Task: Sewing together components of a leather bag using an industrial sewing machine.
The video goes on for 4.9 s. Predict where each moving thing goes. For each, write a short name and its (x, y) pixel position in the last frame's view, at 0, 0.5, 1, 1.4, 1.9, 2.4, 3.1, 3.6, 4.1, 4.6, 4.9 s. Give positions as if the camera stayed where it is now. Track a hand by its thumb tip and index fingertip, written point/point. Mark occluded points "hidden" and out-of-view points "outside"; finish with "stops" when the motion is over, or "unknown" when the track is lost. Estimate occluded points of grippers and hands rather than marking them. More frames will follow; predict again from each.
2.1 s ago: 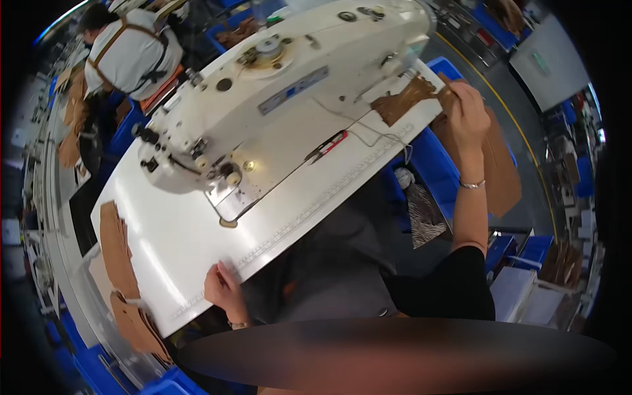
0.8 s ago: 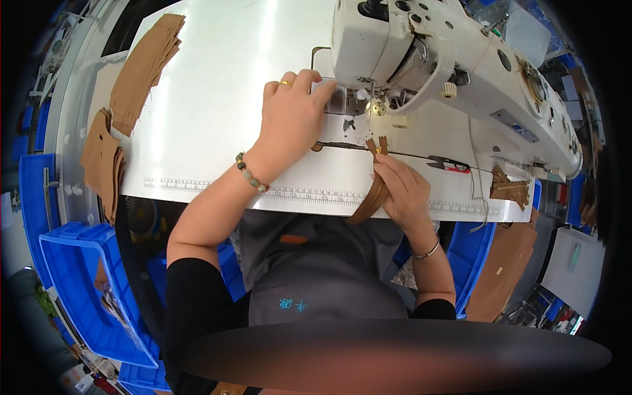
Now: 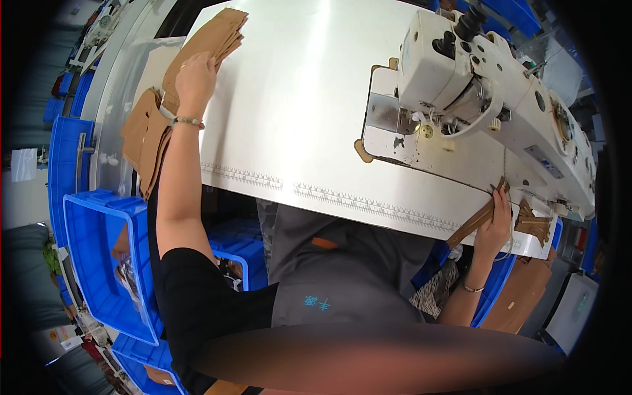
brown zipper with gold teeth: (479, 218) (476, 219) (413, 217) (391, 221) (409, 212) (414, 193) (415, 199) (412, 196) (421, 200) (395, 254) (388, 259)
narrow brown fabric strip: (200, 53) (205, 41) (302, 165) (369, 192) (383, 188) (392, 182) (398, 182) (396, 183) (404, 180) (407, 174) (409, 174)
red and black thread snips: (492, 189) (498, 186) (501, 201) stops
left hand: (214, 59)/(210, 53) (190, 59)/(194, 57) (280, 148)/(309, 148) (333, 192)/(348, 190) (357, 191)/(360, 178) (371, 145)/(389, 127) (380, 163)/(392, 132) (381, 162)/(386, 139) (386, 156)/(393, 125) (354, 235)/(373, 225) (379, 188)/(393, 162)
right hand: (492, 209)/(495, 190) (491, 206)/(495, 190) (418, 203)/(415, 191) (398, 197)/(384, 177) (408, 166)/(398, 148) (400, 161)/(400, 146) (411, 155)/(400, 139) (409, 157)/(407, 149) (411, 151)/(403, 134) (391, 236)/(382, 214) (388, 247)/(381, 221)

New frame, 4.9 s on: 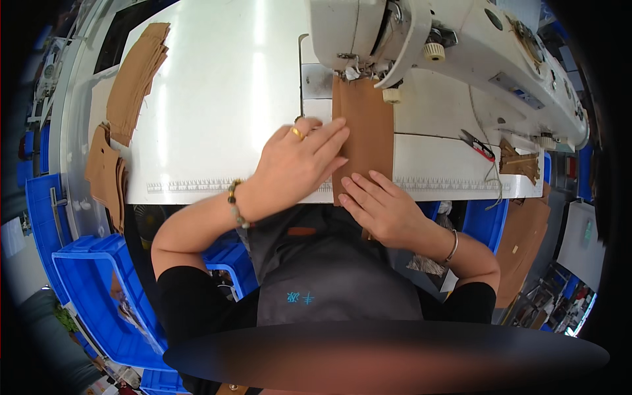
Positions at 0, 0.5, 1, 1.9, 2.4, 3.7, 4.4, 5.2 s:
brown zipper with gold teeth: (366, 234) (383, 184) (348, 170) (350, 147) (350, 147) (352, 147) stops
narrow brown fabric strip: (363, 140) (360, 141) (368, 131) (371, 157) (372, 157) (371, 165) stops
left hand: (336, 162)/(343, 131) (344, 150)/(341, 99) (330, 145)/(343, 99) (329, 150)/(338, 102) (326, 150)/(337, 102) (333, 145)/(339, 100) stops
right hand: (364, 221)/(348, 196) (379, 165)/(375, 145) (359, 174)/(359, 167) (359, 122)/(351, 108) (359, 122)/(353, 112) (362, 134)/(349, 103) (362, 134)/(353, 106) (367, 130)/(354, 102)

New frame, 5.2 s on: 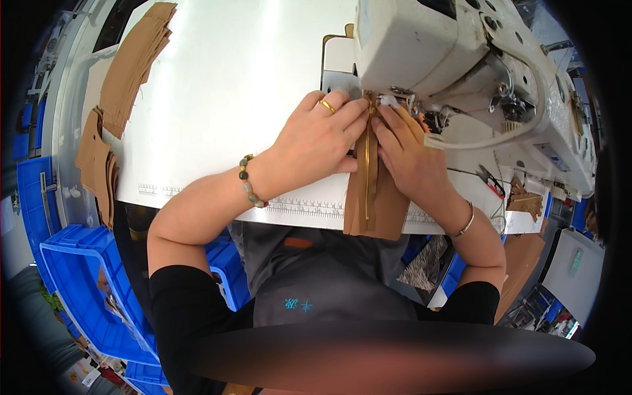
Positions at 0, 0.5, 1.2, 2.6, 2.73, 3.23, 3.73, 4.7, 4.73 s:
narrow brown fabric strip: (385, 190) (384, 190) (390, 153) (385, 183) (384, 187) (384, 182) (387, 181) (381, 188) (381, 190)
brown bag panel with slot: (95, 162) (95, 162) (95, 162) (95, 162) (95, 162) (95, 162) (88, 148) (255, 180) (270, 191)
left hand: (347, 160)/(363, 115) (347, 159)/(364, 113) (347, 158)/(371, 130) (342, 213)/(358, 181) (341, 222)/(358, 192) (194, 164)/(181, 148) (98, 147)/(101, 152) (259, 254)/(269, 220) (268, 224)/(274, 191)
right hand: (383, 151)/(375, 120) (383, 150)/(375, 120) (367, 203)/(368, 180) (363, 156)/(360, 122) (362, 164)/(361, 123) (362, 178)/(366, 121) stops

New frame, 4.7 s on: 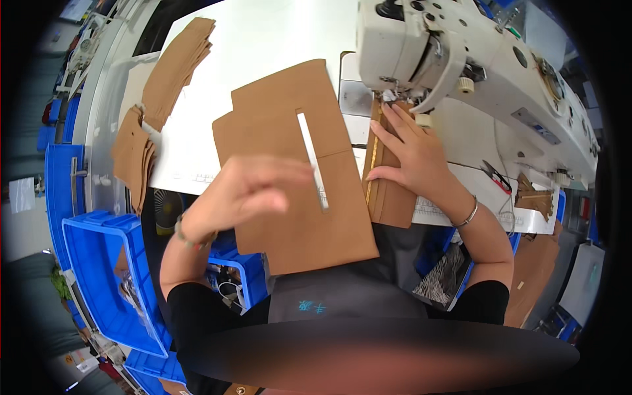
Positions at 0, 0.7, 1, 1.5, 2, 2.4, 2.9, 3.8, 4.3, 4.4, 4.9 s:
brown zipper with gold teeth: (374, 158) (363, 204) (365, 200) (367, 194) (372, 185) (372, 187) (370, 192) (371, 196) (367, 202) (367, 192) (376, 159)
narrow brown fabric strip: (393, 186) (402, 205) (406, 213) (409, 213) (409, 212) (410, 213) (409, 214) (412, 212) stops
brown bag panel with slot: (294, 166) (342, 188) (343, 182) (344, 184) (341, 183) (343, 183) (346, 183) (346, 180) (348, 176) (345, 171) (350, 149)
left hand: (291, 197)/(297, 173) (358, 144)/(364, 140) (377, 163)/(387, 126) (374, 143)/(386, 119) (365, 136)/(378, 119) (367, 149)/(378, 119) (361, 139)/(373, 114) (363, 140)/(375, 115) (364, 137)/(374, 110) (364, 131)/(372, 105) (367, 93)/(369, 76)
right hand: (374, 176)/(378, 124) (373, 164)/(374, 124) (379, 171)/(374, 130) (380, 172)/(375, 140) (375, 170)/(375, 133) (372, 177)/(375, 128) (381, 173)/(376, 135) stops

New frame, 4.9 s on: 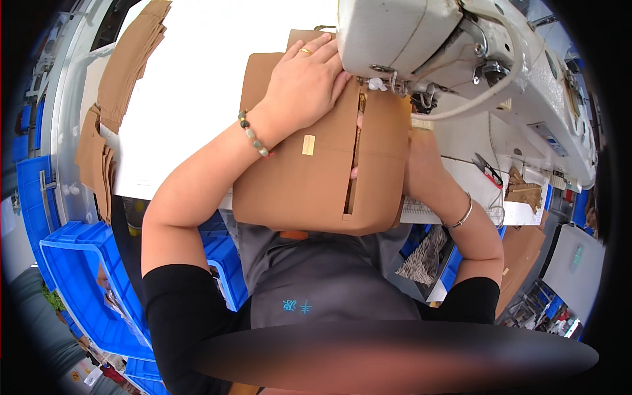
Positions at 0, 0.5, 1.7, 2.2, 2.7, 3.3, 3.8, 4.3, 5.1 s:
narrow brown fabric strip: (400, 211) (399, 212) (399, 211) (397, 214) (401, 200) (402, 202) (403, 201) (410, 180) (407, 183)
left hand: (346, 74)/(348, 54) (343, 124)/(354, 91) unknown
right hand: (357, 168)/(361, 125) (355, 171)/(359, 127) (354, 169)/(357, 119) (357, 173)/(361, 126) (410, 145)/(409, 125) (364, 150)/(371, 104) (388, 151)/(397, 121) unknown

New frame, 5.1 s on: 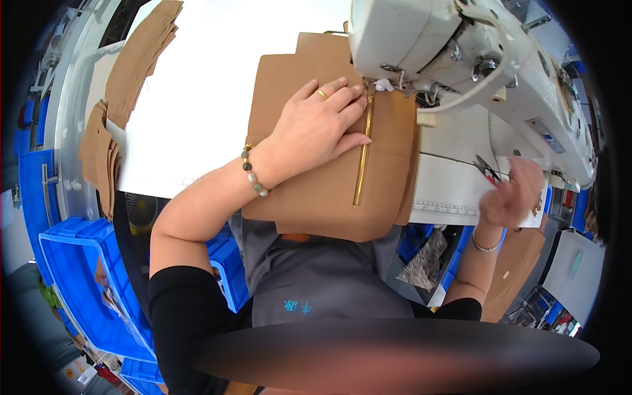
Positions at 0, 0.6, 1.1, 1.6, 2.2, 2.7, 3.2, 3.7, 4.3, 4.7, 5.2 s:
brown zipper with gold teeth: (363, 151) (362, 150) (362, 150) (361, 153) (360, 152) (361, 149) (362, 149) (363, 140) (362, 138) (362, 136) (363, 132)
narrow brown fabric strip: (410, 183) (410, 181) (409, 182) (406, 191) (405, 198) (404, 202) (403, 204) (406, 198) (407, 195) stops
left hand: (365, 139)/(364, 98) (363, 137)/(359, 98) (363, 139)/(361, 100) (356, 143)/(367, 119) (355, 144)/(352, 99) (356, 156)/(355, 104) (357, 155)/(358, 103) (361, 145)/(360, 94) stops
right hand: (507, 177)/(515, 160) (425, 93)/(424, 91) (417, 99)/(414, 96) (374, 125)/(375, 106) (372, 138)/(371, 110) (370, 140)/(372, 110) (372, 139)/(372, 107) (373, 130)/(373, 99) (368, 128)/(372, 96) (367, 127)/(370, 94) (377, 116)/(379, 97)

